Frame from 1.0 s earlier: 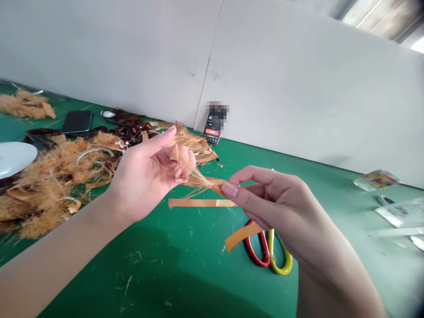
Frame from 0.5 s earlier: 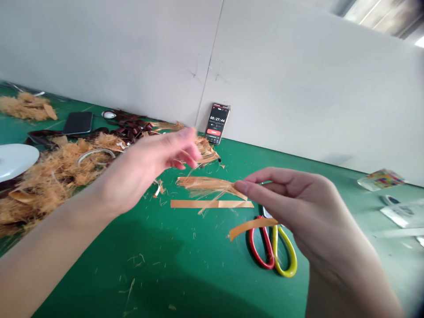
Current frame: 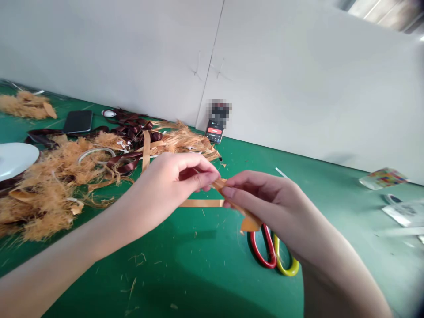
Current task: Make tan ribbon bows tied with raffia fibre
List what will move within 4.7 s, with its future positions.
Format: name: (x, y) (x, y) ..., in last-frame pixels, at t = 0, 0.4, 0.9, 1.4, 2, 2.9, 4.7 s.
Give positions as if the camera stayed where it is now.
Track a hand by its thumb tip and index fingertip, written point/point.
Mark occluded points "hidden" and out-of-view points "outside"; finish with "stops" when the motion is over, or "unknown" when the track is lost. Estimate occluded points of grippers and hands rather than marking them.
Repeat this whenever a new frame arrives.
tan ribbon with frayed end: (229, 194) (226, 203) (226, 225) (226, 221) (233, 190) (221, 200) (212, 197)
left hand: (218, 172)/(216, 180) (220, 183)/(211, 162) (200, 179)/(217, 178) (193, 162)/(205, 164) (185, 168)/(192, 182) (223, 201)/(228, 204) unknown
right hand: (223, 188)/(222, 198) (218, 190)/(219, 197) (226, 208)/(228, 222) (224, 214)/(229, 228) (233, 189)/(234, 196) (229, 197)/(233, 209) (223, 186)/(220, 196)

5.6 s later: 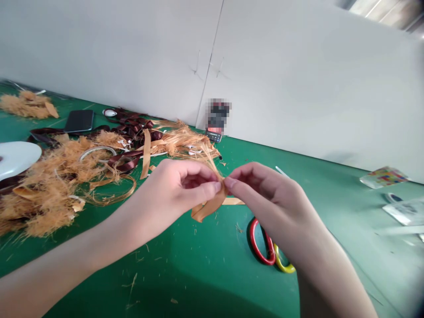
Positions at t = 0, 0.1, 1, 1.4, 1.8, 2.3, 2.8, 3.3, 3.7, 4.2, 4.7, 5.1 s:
tan ribbon with frayed end: (217, 194) (217, 194) (215, 192) (212, 184) (215, 188) (217, 184) (206, 174) (207, 171) (215, 181) (220, 181) (230, 184) (221, 194)
left hand: (218, 184)/(223, 192) (217, 186)/(221, 192) (218, 177)/(223, 182) (217, 169)/(218, 179) (227, 178)/(221, 181) (226, 179)/(221, 181) (214, 173)/(210, 175) (211, 171)/(210, 174) (220, 173)/(219, 175) (226, 182)/(215, 178) (237, 194)/(226, 195) (239, 202)/(231, 189)
right hand: (226, 178)/(227, 188) (224, 180)/(224, 186) (230, 167)/(235, 163) (227, 173)/(240, 165) (237, 166)/(247, 158) (256, 163)/(276, 161) (260, 195)/(286, 174) (241, 199)/(269, 190) (217, 187)/(223, 181) (218, 181)/(221, 188) (227, 167)/(227, 184) (228, 163)/(228, 179)

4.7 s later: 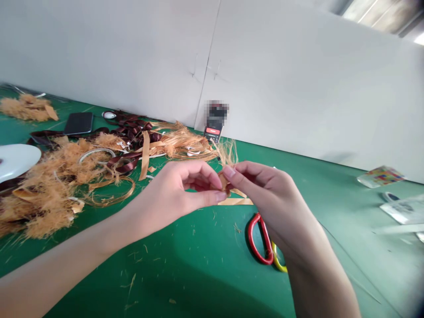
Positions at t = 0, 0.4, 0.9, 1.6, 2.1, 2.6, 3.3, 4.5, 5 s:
tan ribbon with frayed end: (225, 184) (216, 193) (216, 187) (213, 194) (212, 195) (212, 198) (209, 199) (214, 199) (213, 207)
left hand: (232, 193)/(221, 194) (233, 201)/(226, 189) (230, 206)/(234, 167) (219, 179)/(218, 169) (218, 177)/(216, 166) (222, 183)/(221, 174) (221, 186)/(220, 178) (227, 192)/(221, 181) (219, 208)/(218, 192)
right hand: (222, 167)/(223, 184) (223, 164)/(224, 179) (227, 172)/(228, 171) (222, 171)/(229, 159) (237, 160)/(242, 156) (232, 183)/(223, 187) (243, 176)/(236, 185) (236, 177)/(242, 161) (222, 196)/(220, 178)

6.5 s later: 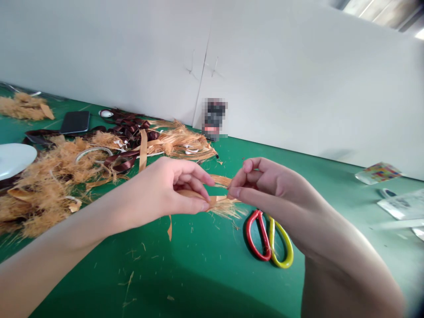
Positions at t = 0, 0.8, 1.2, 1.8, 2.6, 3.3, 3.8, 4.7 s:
tan ribbon with frayed end: (202, 201) (190, 206) (189, 192) (177, 192) (180, 202) (160, 185) (158, 191) (208, 221)
left hand: (212, 205)/(214, 189) (205, 217)/(205, 208) (204, 203)/(200, 192) (187, 208)/(184, 195) (180, 202)/(176, 206) (143, 180)/(145, 181) (147, 174)/(136, 178) (209, 236)/(203, 245)
right hand: (230, 187)/(241, 180) (271, 154)/(291, 160) (214, 185)/(220, 183) (266, 170)/(263, 180) (247, 177)/(245, 203) (267, 172)/(261, 205) (236, 202)/(234, 216) (246, 188)/(240, 176)

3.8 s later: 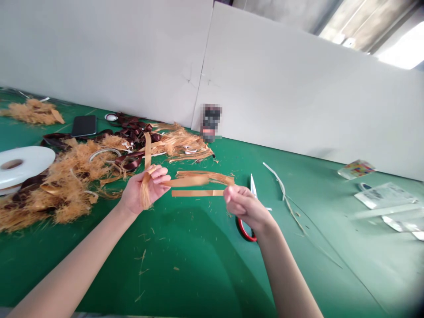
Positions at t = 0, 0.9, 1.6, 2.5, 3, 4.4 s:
tan ribbon with frayed end: (166, 184) (206, 205) (193, 191) (199, 201) (202, 195) (211, 175)
left hand: (156, 170)/(148, 174) (207, 215)/(202, 223) (184, 194)/(182, 204) (193, 195)/(188, 204) (208, 193)/(196, 198) (212, 165)/(205, 159)
right hand: (227, 190)/(226, 201) (235, 180)/(231, 170) (235, 202)/(232, 199) (198, 197)/(193, 203) (209, 197)/(214, 176) (212, 165)/(216, 174)

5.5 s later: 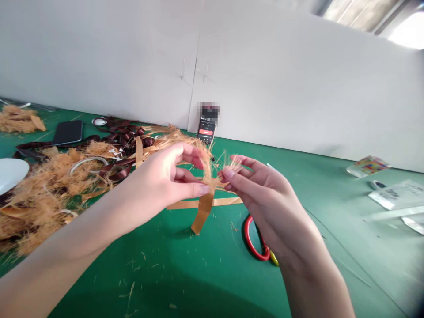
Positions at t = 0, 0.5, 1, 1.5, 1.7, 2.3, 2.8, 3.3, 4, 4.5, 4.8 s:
tan ribbon with frayed end: (207, 194) (207, 200) (210, 205) (212, 202) (213, 200) (212, 197) (208, 196) (209, 196) (209, 201) (208, 198) (204, 203)
left hand: (212, 184)/(205, 166) (210, 192)/(204, 162) (217, 196)/(209, 164) (218, 192)/(209, 163) (219, 192)/(213, 173) (219, 179)/(213, 167) (220, 185)/(214, 175) (222, 184)/(216, 175) (221, 194)/(213, 186) (218, 196)/(212, 188) (210, 201)/(208, 194)
right hand: (226, 165)/(231, 159) (219, 184)/(218, 194) (220, 194)/(213, 198) (224, 188)/(218, 196) (226, 188)/(219, 193) (225, 188)/(219, 192) (227, 190)/(220, 191) (235, 182)/(226, 188) (239, 181)/(235, 188) (275, 152)/(274, 156) (279, 148)/(285, 153)

